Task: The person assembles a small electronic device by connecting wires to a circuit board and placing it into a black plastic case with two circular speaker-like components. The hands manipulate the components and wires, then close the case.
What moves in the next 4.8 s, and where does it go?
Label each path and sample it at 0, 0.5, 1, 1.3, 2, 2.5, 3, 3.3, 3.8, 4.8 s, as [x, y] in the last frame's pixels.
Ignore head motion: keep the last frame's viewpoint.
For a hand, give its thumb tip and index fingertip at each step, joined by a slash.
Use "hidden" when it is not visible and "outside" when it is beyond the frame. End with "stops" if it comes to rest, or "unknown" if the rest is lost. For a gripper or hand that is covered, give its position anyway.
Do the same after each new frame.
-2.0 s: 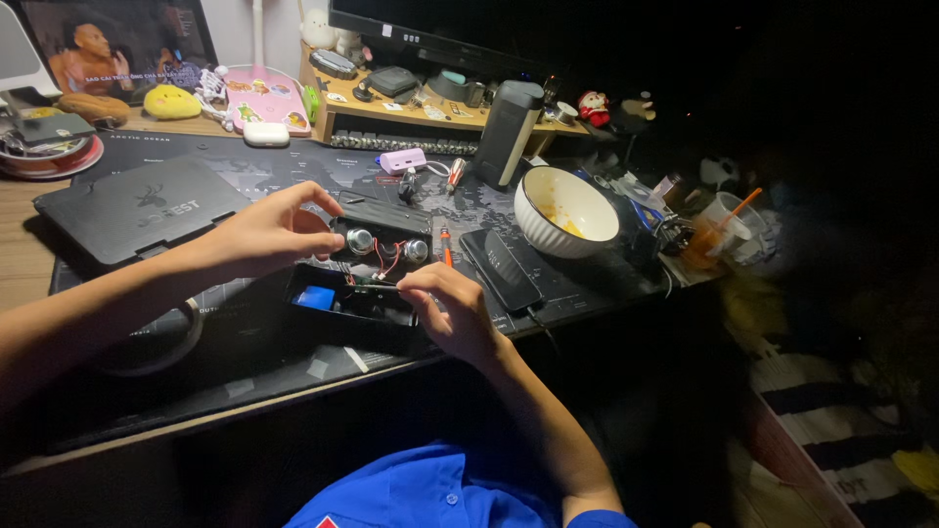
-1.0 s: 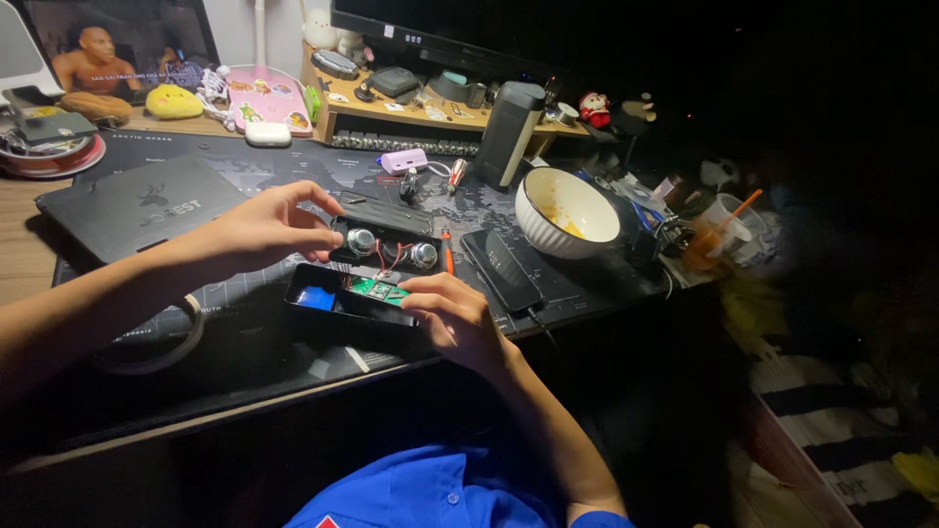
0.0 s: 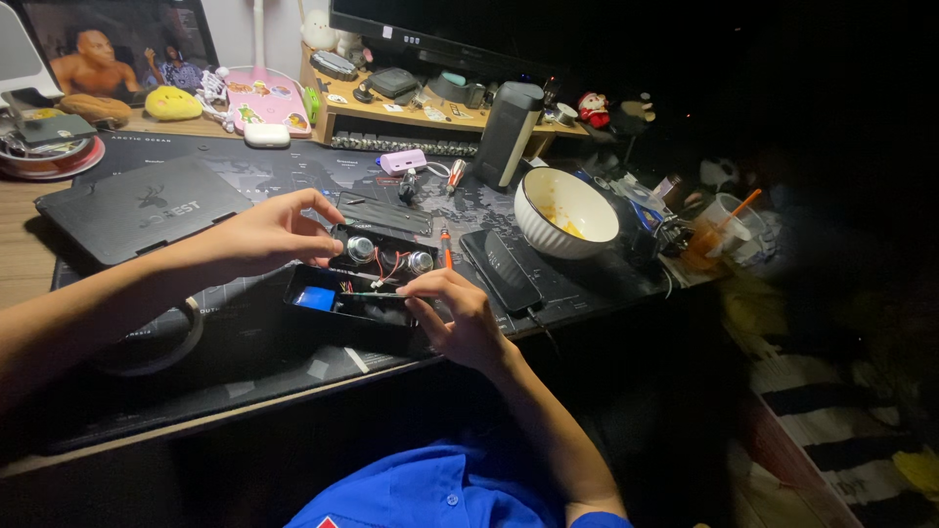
black panel with two round speakers and wires: [389, 257] [397, 242] [402, 233] [391, 231] [385, 240] [394, 234] [393, 243] [392, 251] [390, 254] [391, 237]
green circuit board: [374, 295] [380, 292] [373, 282] [373, 282] [373, 282] [373, 282] [376, 278] [377, 279] [374, 277] [384, 275]
left hand: [335, 251]/[341, 224] [340, 247]/[342, 216] [341, 241]/[344, 208] [338, 235]/[341, 205] [342, 241]/[349, 209] [356, 258]/[353, 229] [348, 287]/[351, 278] [344, 277]/[346, 263] [354, 292]/[350, 272] [357, 275]/[354, 268]
right hand: [405, 298]/[403, 294] [411, 298]/[413, 292] [423, 280]/[424, 276] [394, 258]/[387, 232] [393, 244]/[387, 242] [401, 224]/[396, 228] [399, 236]/[397, 234] [393, 242]/[390, 241] [383, 244]/[383, 239] [397, 219]/[397, 218]

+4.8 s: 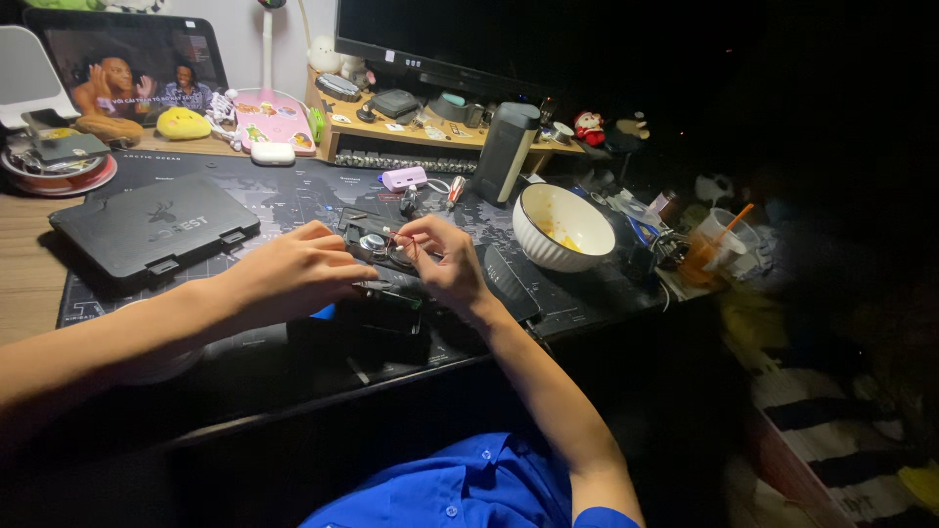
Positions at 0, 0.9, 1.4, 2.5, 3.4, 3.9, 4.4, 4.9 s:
black panel with two round speakers and wires: [392, 252] [391, 258] [388, 263] [386, 268] [384, 272] [376, 265] stops
green circuit board: [384, 289] [374, 304] [375, 295] [377, 301] [375, 291] [359, 276] stops
left hand: [358, 290]/[355, 282] [348, 277]/[349, 280] [343, 276]/[357, 273] [345, 294]/[357, 274] [350, 288]/[358, 269] [332, 285]/[327, 255] [330, 283]/[326, 258] [333, 285]/[325, 266]
right hand: [398, 235]/[397, 234] [392, 245]/[389, 245] [385, 250]/[386, 244] [383, 256]/[375, 242] [374, 263]/[373, 257] [349, 248]/[347, 238] [353, 252]/[345, 244] [345, 254]/[343, 252]

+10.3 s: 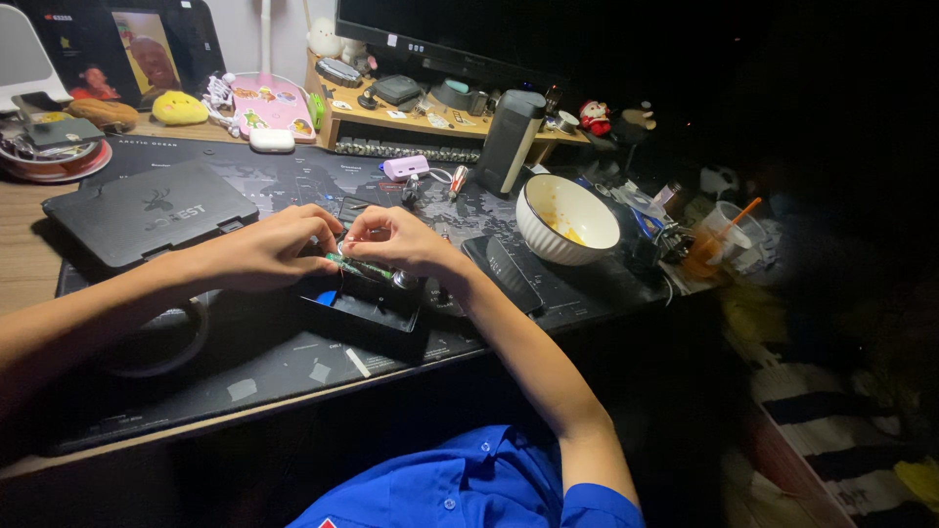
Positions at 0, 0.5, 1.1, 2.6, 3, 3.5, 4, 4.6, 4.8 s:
left hand: [334, 271]/[330, 259] [333, 269]/[330, 258] [335, 268]/[330, 251] [347, 273]/[343, 260] [344, 272]/[344, 252] [344, 274]/[343, 247] [340, 266]/[340, 236] stops
right hand: [346, 255]/[345, 245] [343, 252]/[344, 243] [353, 256]/[345, 234] [362, 248]/[359, 244] [367, 239]/[368, 240] [366, 239]/[367, 237] [370, 238]/[371, 235] [372, 233]/[368, 227] [370, 234]/[367, 227]

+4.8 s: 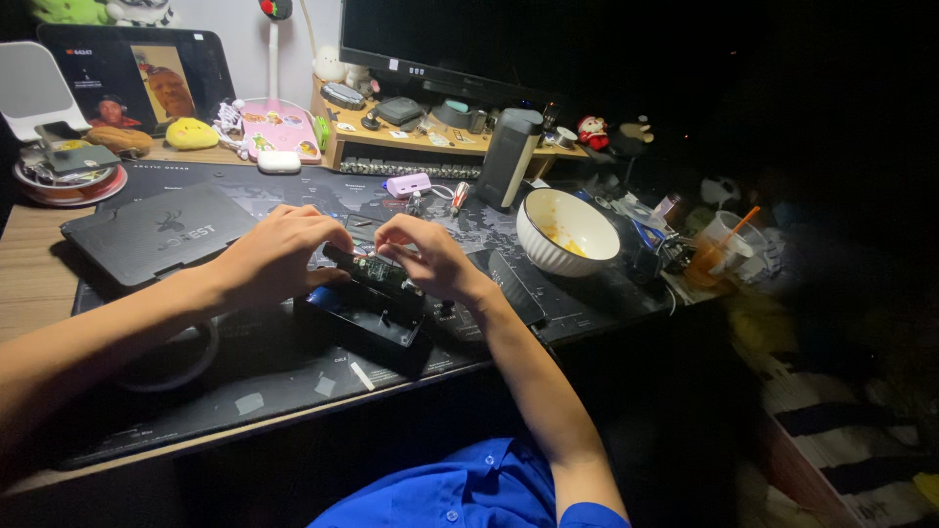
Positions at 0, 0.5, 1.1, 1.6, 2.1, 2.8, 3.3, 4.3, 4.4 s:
left hand: [344, 282]/[345, 252] [346, 280]/[346, 263] [345, 281]/[341, 265] [342, 282]/[342, 265] [343, 281]/[340, 260] [347, 280]/[339, 255] [344, 281]/[335, 263] [345, 288]/[335, 271] [345, 290]/[335, 272]
right hand: [374, 249]/[371, 243] [370, 251]/[362, 250] [367, 260]/[362, 256] [369, 258]/[363, 256] [372, 251]/[364, 254] [369, 249]/[360, 252] [375, 251]/[364, 260] [352, 259]/[356, 259] [354, 260]/[357, 259]

